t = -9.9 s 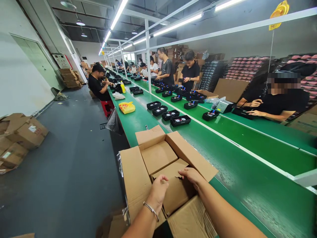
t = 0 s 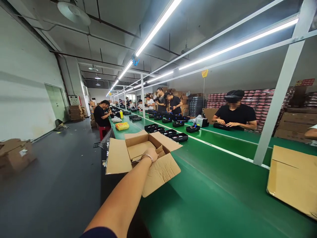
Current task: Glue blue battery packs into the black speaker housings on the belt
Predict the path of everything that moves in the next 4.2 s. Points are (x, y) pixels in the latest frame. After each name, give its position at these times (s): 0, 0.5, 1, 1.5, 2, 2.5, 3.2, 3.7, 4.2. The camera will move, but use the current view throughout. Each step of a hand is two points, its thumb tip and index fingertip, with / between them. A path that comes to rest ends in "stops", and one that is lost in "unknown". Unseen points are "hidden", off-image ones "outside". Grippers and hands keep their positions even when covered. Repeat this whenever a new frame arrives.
large cardboard carton: (145, 157) (144, 157) (141, 164) stops
small cardboard box of batteries: (153, 157) (152, 159) (148, 161) stops
torn cardboard piece: hidden (161, 152) (155, 157) (154, 157) (155, 157) (153, 156) (152, 156) (146, 152) (147, 155)
left hand: (158, 155)/(154, 155) (159, 154)/(157, 154) (153, 157)/(152, 158) (151, 155)/(150, 156) (152, 155)/(151, 156) (150, 154)/(149, 153) (149, 153)/(148, 153) (144, 151)/(144, 151) (140, 170)/(142, 164)

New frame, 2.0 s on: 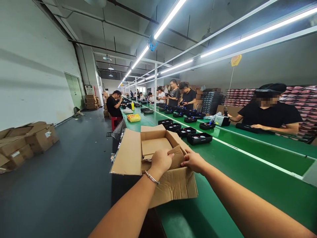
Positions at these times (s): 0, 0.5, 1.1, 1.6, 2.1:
torn cardboard piece: (176, 157) (174, 155) (173, 156) (166, 149) (169, 155)
left hand: (173, 154)/(171, 155) (170, 152)/(169, 151) (169, 152)/(167, 151) (163, 148)/(162, 148) (160, 171)/(163, 165)
right hand: (182, 163)/(183, 161) (181, 161)/(183, 161) (179, 163)/(183, 165) (175, 153)/(175, 151) (175, 152)/(178, 155)

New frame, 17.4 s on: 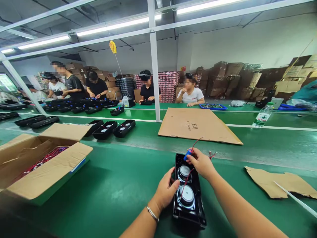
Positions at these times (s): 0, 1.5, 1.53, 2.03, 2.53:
black speaker housing: (187, 188) (191, 194) stops
black speaker housing: (124, 128) (124, 128) (124, 128) (133, 125) (135, 126)
blue battery pack: (188, 155) (181, 158) stops
left hand: (178, 180)/(174, 167) (152, 153)/(149, 148) (150, 149)/(145, 145) (133, 135)/(127, 129) (133, 134)/(130, 133)
right hand: (189, 155)/(188, 152) (213, 159)/(214, 158) (212, 160)/(214, 159) (209, 163)/(209, 162) (209, 163)/(209, 162)

